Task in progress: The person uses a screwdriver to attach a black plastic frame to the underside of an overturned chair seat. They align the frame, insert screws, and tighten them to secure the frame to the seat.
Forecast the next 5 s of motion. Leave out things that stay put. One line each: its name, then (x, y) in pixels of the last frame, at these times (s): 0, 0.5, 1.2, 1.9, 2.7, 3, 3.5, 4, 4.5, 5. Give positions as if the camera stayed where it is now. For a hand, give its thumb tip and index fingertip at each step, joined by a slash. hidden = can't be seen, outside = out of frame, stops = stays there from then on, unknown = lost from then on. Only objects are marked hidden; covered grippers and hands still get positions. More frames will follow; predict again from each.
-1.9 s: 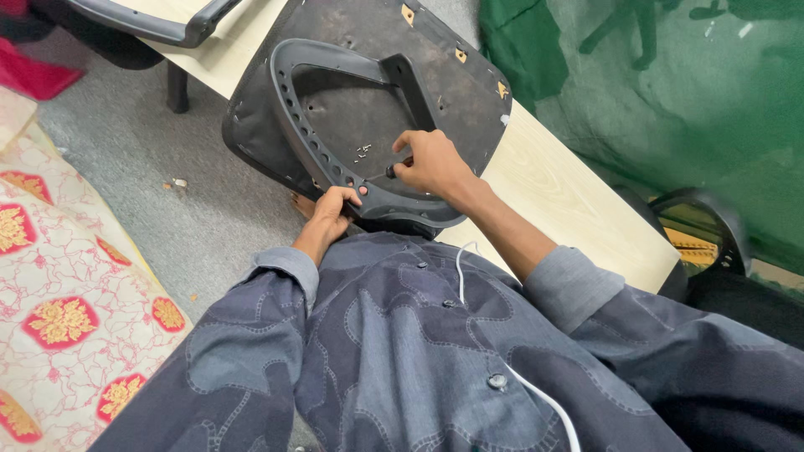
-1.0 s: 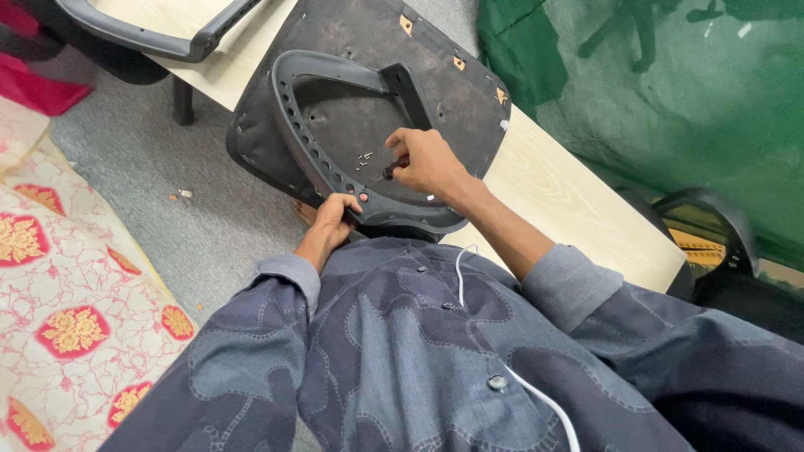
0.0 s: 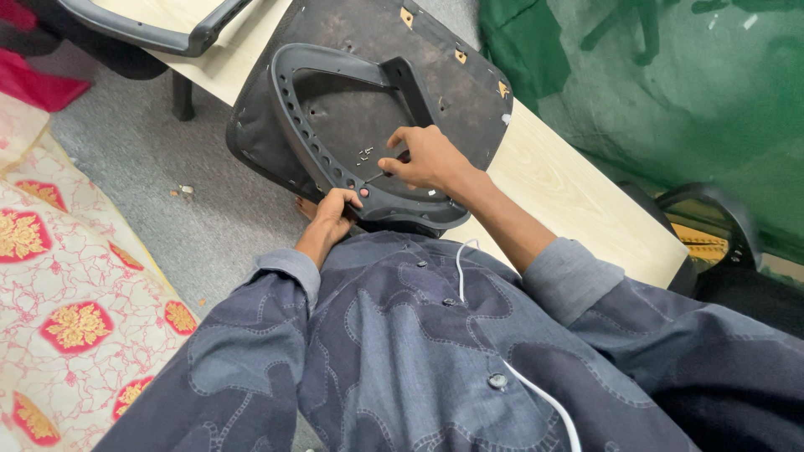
red and black screwdriver: (391, 169) (392, 165) (394, 171) (394, 167) (395, 166) (390, 172) (394, 171) (397, 172) (413, 172) (414, 171)
left hand: (357, 202)/(357, 188) (356, 203)/(355, 188) (356, 203)/(354, 187) (357, 204)/(354, 187) (356, 204)/(354, 188) (355, 204)/(354, 188) (352, 203)/(351, 188) (349, 194)/(349, 193) (368, 188)/(357, 190) (355, 180)/(357, 182)
right hand: (388, 168)/(398, 151) (384, 173)/(390, 147) (405, 177)/(389, 154) (397, 174)/(388, 149) (398, 172)/(394, 151) (385, 162)/(401, 160) (396, 175)/(395, 160) (398, 176)/(400, 162) (418, 175)/(420, 164) (418, 174)/(420, 163)

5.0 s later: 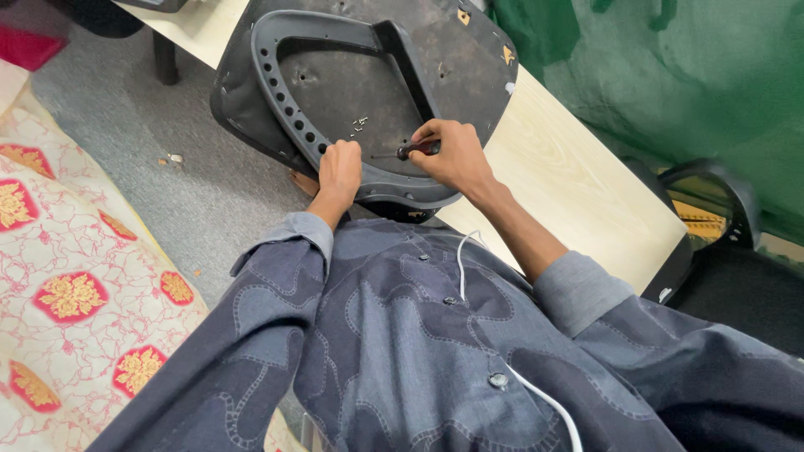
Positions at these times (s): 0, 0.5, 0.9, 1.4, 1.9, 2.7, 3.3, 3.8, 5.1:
black plastic armrest frame: (305, 132) (303, 132) (301, 135) (300, 132) (290, 127) (277, 117) (273, 93) (268, 91) (241, 98)
red and black screwdriver: (411, 151) (411, 149) (413, 151) (413, 150) (415, 149) (411, 141) (424, 132) (419, 134) (434, 183)
left hand: (350, 155)/(351, 157) (349, 153)/(350, 153) (353, 153)/(354, 155) (352, 161)/(351, 162) (350, 164)/(347, 163) (338, 169)/(344, 160) (346, 161)/(344, 152) (337, 145)/(323, 144) (344, 158)/(334, 148)
right hand: (415, 154)/(417, 142) (414, 155)/(416, 140) (416, 155)/(418, 141) (417, 153)/(419, 139) (417, 154)/(420, 138) (414, 145)/(420, 133) (421, 134)/(432, 127) (417, 137)/(428, 131) (437, 185)/(444, 182)

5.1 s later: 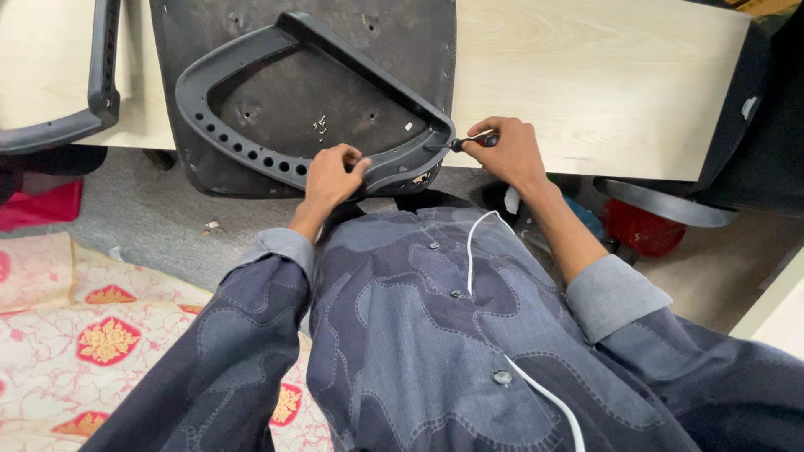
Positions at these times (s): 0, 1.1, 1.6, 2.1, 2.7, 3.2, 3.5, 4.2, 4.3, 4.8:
black plastic armrest frame: (259, 158) (252, 166) (248, 161) (254, 131) (277, 126) (297, 136) (300, 145) (270, 141) (266, 142) (261, 141)
red and black screwdriver: (464, 143) (442, 143) (428, 142) (460, 110) (487, 97) (497, 91) (487, 93) (454, 111) (449, 112) (446, 115)
left hand: (369, 160)/(356, 155) (406, 193)/(392, 155) (398, 193)/(389, 157) (452, 132)/(449, 108) (487, 111)/(481, 110) (488, 111)/(478, 107) (483, 116)/(480, 104) (434, 104)/(449, 122) (428, 100)/(446, 112) (430, 118)/(447, 111)
right hand: (467, 144)/(473, 137) (446, 150)/(442, 138) (448, 143)/(434, 153) (470, 116)/(448, 80) (487, 98)/(499, 103) (503, 106)/(491, 86) (491, 102)/(482, 88) (473, 106)/(456, 109) (469, 108)/(459, 109) (448, 113)/(456, 102)

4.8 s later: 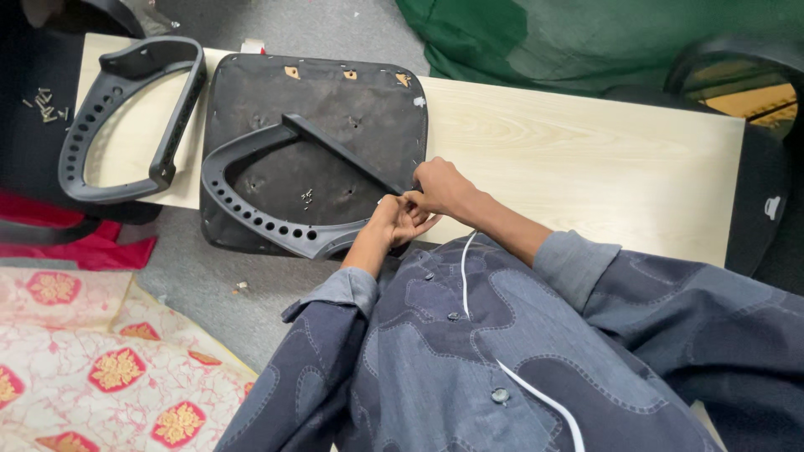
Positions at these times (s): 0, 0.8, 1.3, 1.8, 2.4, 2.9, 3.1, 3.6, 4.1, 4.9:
red and black screwdriver: (411, 197) (413, 194) (414, 192) (409, 197) (416, 188) (416, 188) (416, 187) (414, 193) (427, 192) (431, 196)
left hand: (408, 200)/(422, 194) (409, 192)/(419, 191) (407, 189)/(417, 193) (408, 192)/(421, 199) (407, 192)/(421, 192) (407, 191)/(421, 196) (406, 190)/(421, 195) (411, 192)/(419, 198) (419, 189)/(433, 202) (424, 195)/(437, 196)
right hand: (411, 196)/(419, 187) (420, 198)/(423, 190) (421, 204)/(412, 188) (423, 205)/(410, 196) (418, 194)/(414, 184) (415, 202)/(420, 188) (416, 196)/(418, 182) (419, 201)/(415, 186) (443, 193)/(417, 186) (435, 202)/(424, 191)

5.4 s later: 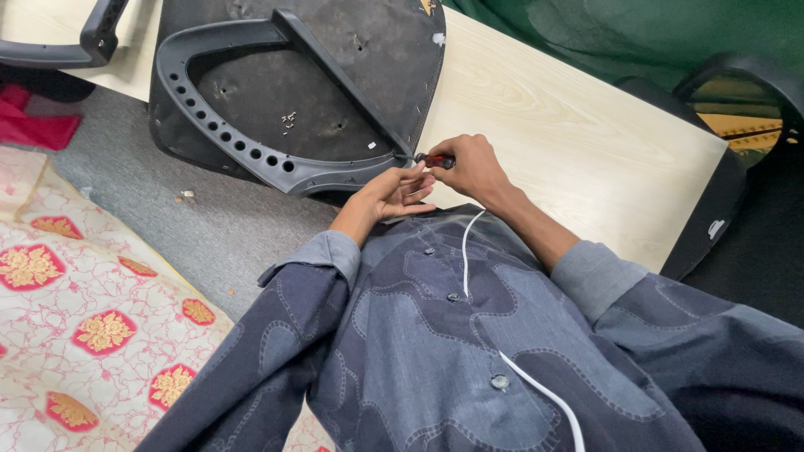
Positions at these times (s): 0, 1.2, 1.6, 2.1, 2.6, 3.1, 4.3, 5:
black plastic armrest frame: (235, 142) (235, 142) (235, 142) (235, 142) (235, 142) (246, 138) (402, 87) (439, 94)
red and black screwdriver: (431, 161) (405, 156) (381, 150) (375, 157) (372, 159) (379, 160) (533, 118) (567, 131)
left hand: (420, 168)/(426, 176) (353, 144)/(359, 148) (303, 131)/(309, 143) (288, 130)/(285, 127) (262, 146)/(254, 152) (292, 167)/(290, 167) (451, 137)/(440, 123) (487, 133)/(477, 126)
right hand: (432, 167)/(430, 153) (412, 164)/(416, 151) (392, 161)/(397, 145) (381, 169)/(391, 154) (377, 170)/(388, 155) (387, 171)/(396, 157) (546, 130)/(549, 111) (581, 138)/(583, 123)

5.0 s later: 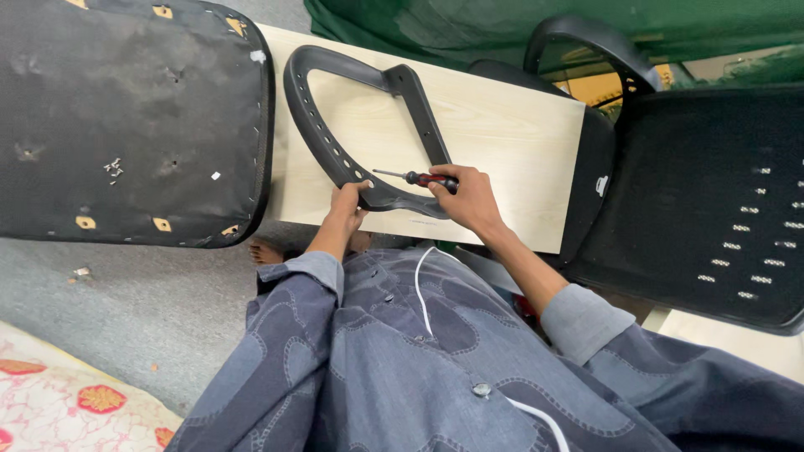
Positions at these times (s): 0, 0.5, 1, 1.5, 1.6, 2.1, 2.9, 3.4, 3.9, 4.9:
black plastic armrest frame: (329, 146) (325, 147) (373, 123) stops
red and black screwdriver: (421, 180) (385, 178) (300, 176) (215, 198) (195, 209) (80, 206) outside outside outside outside
left hand: (369, 183)/(361, 176) (330, 179)/(333, 181) (215, 188)/(228, 179) (115, 267)/(129, 254) (95, 281)/(110, 266) outside/(15, 276) outside outside outside outside
right hand: (433, 185)/(434, 169) (391, 179)/(395, 164) (314, 177)/(318, 168) (238, 192)/(234, 202) (222, 203)/(214, 215) (86, 225)/(87, 223) outside outside outside outside

